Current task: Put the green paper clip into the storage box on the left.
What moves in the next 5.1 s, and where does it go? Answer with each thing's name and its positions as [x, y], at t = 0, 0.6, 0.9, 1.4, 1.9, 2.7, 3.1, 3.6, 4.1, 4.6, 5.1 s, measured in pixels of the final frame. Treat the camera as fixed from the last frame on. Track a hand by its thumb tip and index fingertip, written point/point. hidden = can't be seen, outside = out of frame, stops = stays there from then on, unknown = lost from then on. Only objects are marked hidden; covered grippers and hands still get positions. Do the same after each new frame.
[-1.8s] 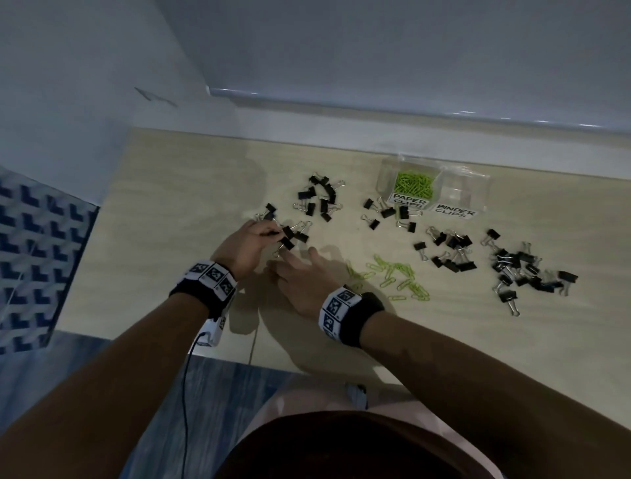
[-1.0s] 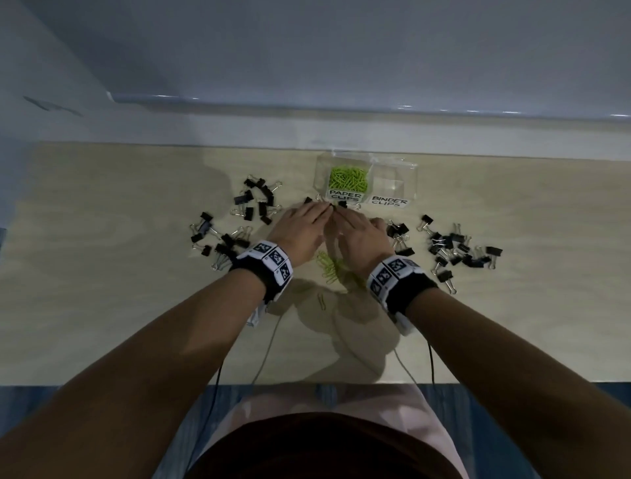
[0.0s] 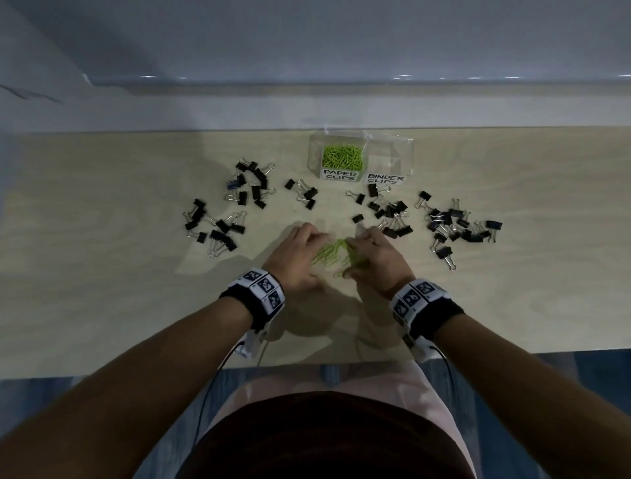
bunch of green paper clips: [326, 254] [332, 244] [331, 239] [351, 151] hidden hidden hidden hidden hidden hidden hidden
bunch of green paper clips: [351, 255] [348, 243] [363, 190] hidden hidden hidden hidden hidden hidden hidden hidden
small bunch of green paper clips: hidden hidden hidden hidden hidden hidden [341, 251] [341, 251] [343, 253] [348, 218] [354, 180]
left hand: [329, 285]/[328, 233] [326, 248]/[323, 240] [330, 240]/[322, 235] [351, 149]/[341, 148] [302, 271]/[318, 233] [328, 245]/[328, 243] [331, 192]/[330, 190] [323, 192]/[332, 192] [315, 261]/[316, 242] [310, 254]/[308, 247] [299, 257]/[304, 244]
right hand: [348, 281]/[349, 245] [360, 246]/[353, 244] [362, 195]/[359, 194] [379, 180]/[369, 179] [344, 293]/[353, 250] [361, 257]/[356, 244] [371, 221]/[364, 222] [353, 193]/[346, 191] [347, 268]/[342, 254] [349, 261]/[348, 242] [354, 257]/[347, 238]

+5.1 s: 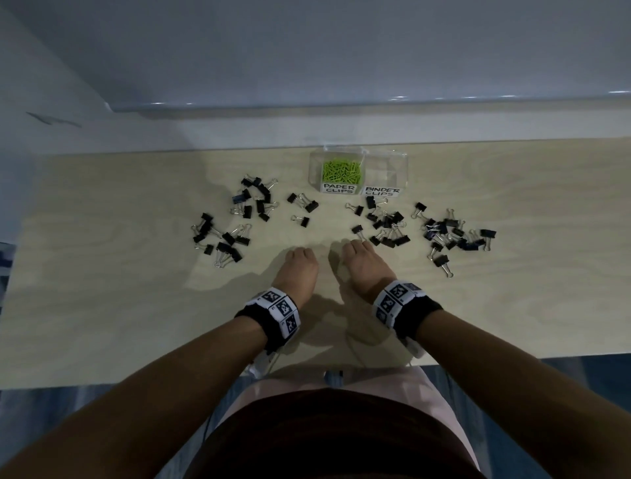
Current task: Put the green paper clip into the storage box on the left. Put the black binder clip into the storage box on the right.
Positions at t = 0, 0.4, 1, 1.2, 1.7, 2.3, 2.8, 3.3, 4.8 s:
small bunch of green paper clips: [351, 194] [355, 164] hidden hidden hidden hidden hidden hidden hidden
black binder clip: hidden hidden hidden hidden [356, 230] [356, 224] [356, 219] [373, 151] hidden
left hand: [301, 268]/[306, 255] [306, 257]/[311, 241] [358, 182]/[360, 178] [346, 217]/[365, 206] [339, 230]/[341, 224] [362, 230]/[372, 220] [356, 233]/[352, 231] [380, 153]/[377, 150] [347, 227]/[349, 226]
right hand: [353, 267]/[347, 249] [359, 169]/[356, 159] [408, 220]/[391, 213] [404, 225]/[395, 218] [418, 230]/[404, 215] [404, 243]/[399, 238] [405, 225]/[401, 222] [408, 200]/[399, 204] [383, 259]/[384, 250]

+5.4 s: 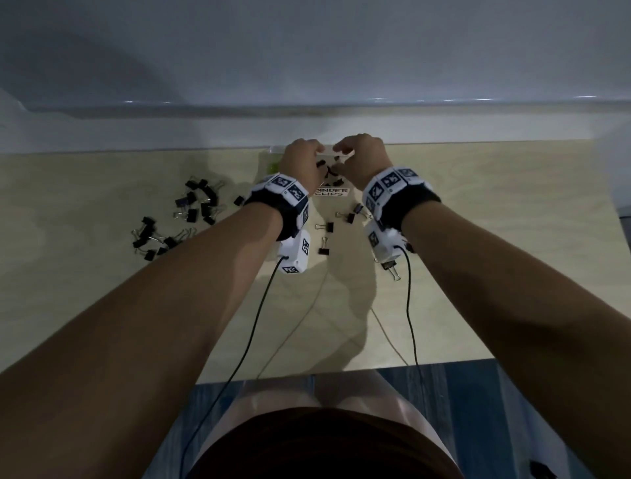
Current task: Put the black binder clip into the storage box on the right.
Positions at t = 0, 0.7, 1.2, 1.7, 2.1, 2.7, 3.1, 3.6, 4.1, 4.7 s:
black binder clip: [259, 209] [259, 209] [259, 209] [259, 209] [259, 209] [259, 209] [259, 209] [285, 207] [292, 226] [307, 184]
black binder clip: [329, 227] [328, 220] [322, 245] hidden hidden hidden hidden hidden hidden hidden
black binder clip: [323, 251] [323, 251] [327, 256] [318, 255] [311, 193] hidden hidden hidden hidden hidden
black binder clip: [350, 217] [350, 217] [350, 217] [357, 225] [350, 210] [339, 188] [331, 171] hidden hidden hidden
left hand: [323, 166]/[323, 153] [335, 222]/[337, 213] [330, 259]/[324, 249] [318, 258]/[316, 250] [315, 200]/[310, 195] [262, 179]/[262, 175] [256, 228]/[251, 206] [281, 234]/[285, 208] [288, 231]/[289, 222] [313, 187]/[315, 181]
right hand: [337, 165]/[335, 152] [363, 205]/[359, 212] [366, 211]/[362, 211] [359, 229]/[357, 233] [347, 220]/[335, 217] [345, 234]/[336, 219] [329, 176]/[328, 174] [386, 225]/[390, 211] [362, 227]/[365, 226] [346, 167]/[341, 156]

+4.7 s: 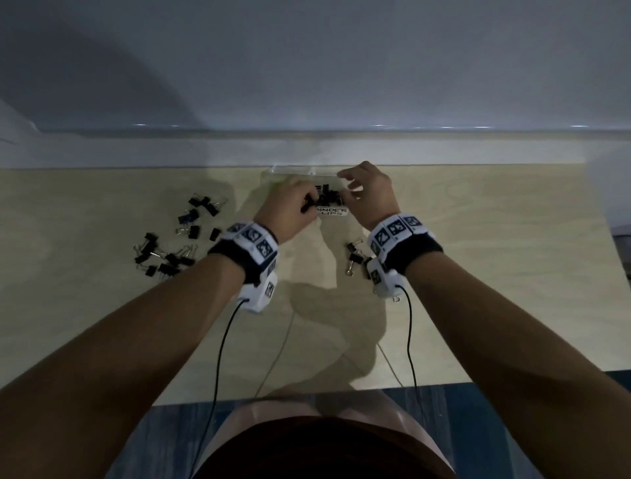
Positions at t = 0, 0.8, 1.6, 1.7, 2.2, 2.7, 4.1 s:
black binder clip: [433, 256] [433, 256] [433, 256] [433, 256] [438, 258] [443, 261] [417, 248]
bunch of black binder clips: hidden [354, 258] [332, 210] [327, 188] hidden hidden hidden
bunch of black binder clips: hidden hidden hidden hidden [386, 287] [395, 283] [375, 266]
left hand: [313, 209]/[314, 203] [360, 264]/[356, 248] [341, 214]/[338, 208] [338, 192]/[334, 187] [369, 263]/[376, 254] [388, 283]/[393, 279] [371, 281]/[365, 267]
right hand: [345, 190]/[340, 179] [373, 255]/[373, 253] [360, 255]/[360, 255] [351, 224]/[349, 221] [437, 244]/[417, 231] [454, 259]/[447, 260] [385, 278]/[384, 271]

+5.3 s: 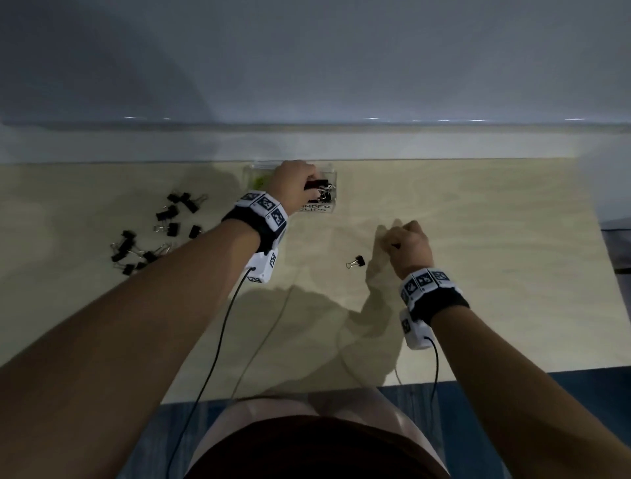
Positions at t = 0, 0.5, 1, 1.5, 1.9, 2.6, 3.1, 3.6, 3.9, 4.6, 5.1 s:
black binder clip: [253, 263] [253, 263] [253, 263] [249, 262] [287, 255] [297, 196] hidden hidden hidden hidden hidden
bunch of black binder clips: hidden hidden [152, 270] [152, 270] [152, 270] [152, 270] [165, 267] [158, 277] [167, 275] [265, 205] hidden
bunch of black binder clips: hidden hidden hidden hidden hidden hidden hidden [166, 262] [167, 269] [297, 185] hidden
left hand: [319, 189]/[317, 178] [235, 244]/[239, 234] [219, 257]/[225, 253] [234, 267]/[228, 267] [249, 252]/[247, 246] [225, 219]/[232, 210] [149, 265]/[149, 257] [162, 283]/[156, 272] [163, 282]/[162, 268] [266, 217]/[260, 207] [286, 191]/[283, 175]
right hand: [393, 248]/[386, 245] [363, 280]/[351, 273] [333, 275]/[336, 271] [242, 265]/[241, 259] [265, 261]/[274, 262] [290, 200]/[281, 196] [200, 234]/[193, 233] [169, 263]/[163, 259] [164, 267]/[160, 262] [293, 196]/[299, 181] [321, 186]/[311, 175]

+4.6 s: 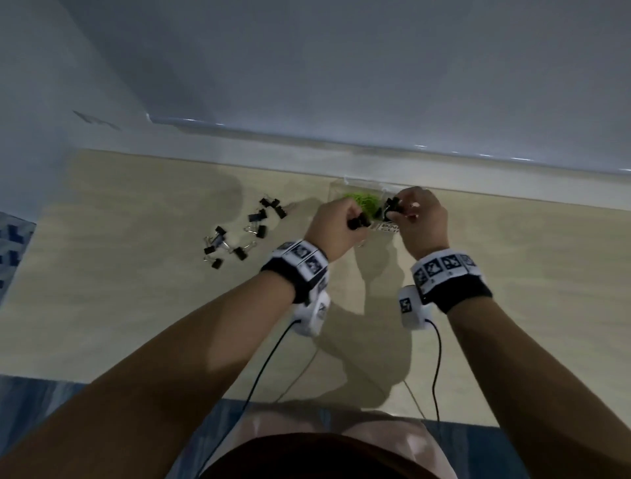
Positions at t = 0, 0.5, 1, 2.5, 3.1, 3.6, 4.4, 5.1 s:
black binder clip: [261, 231] [261, 231] [257, 233] [265, 246] [356, 209] hidden hidden hidden
black binder clip: [281, 211] [281, 211] [278, 215] [292, 238] [388, 233] hidden hidden hidden
bunch of black binder clips: [218, 238] [218, 238] [218, 238] [218, 238] [218, 238] [218, 238] [223, 241] [247, 228]
black binder clip: hidden hidden hidden hidden hidden [290, 251] [290, 251] [309, 252]
left hand: [362, 232]/[356, 222] [382, 210]/[381, 195] [257, 242]/[254, 208] [268, 255]/[263, 238] [358, 226]/[357, 212] [372, 204]/[380, 188] [223, 249]/[229, 231] [254, 235]/[254, 224]
right hand: [387, 216]/[396, 202] [416, 210]/[409, 198] [291, 223]/[274, 210] [298, 241]/[288, 230] [380, 235]/[377, 233] [424, 203]/[415, 195] [285, 225]/[274, 219] [309, 259]/[306, 256]

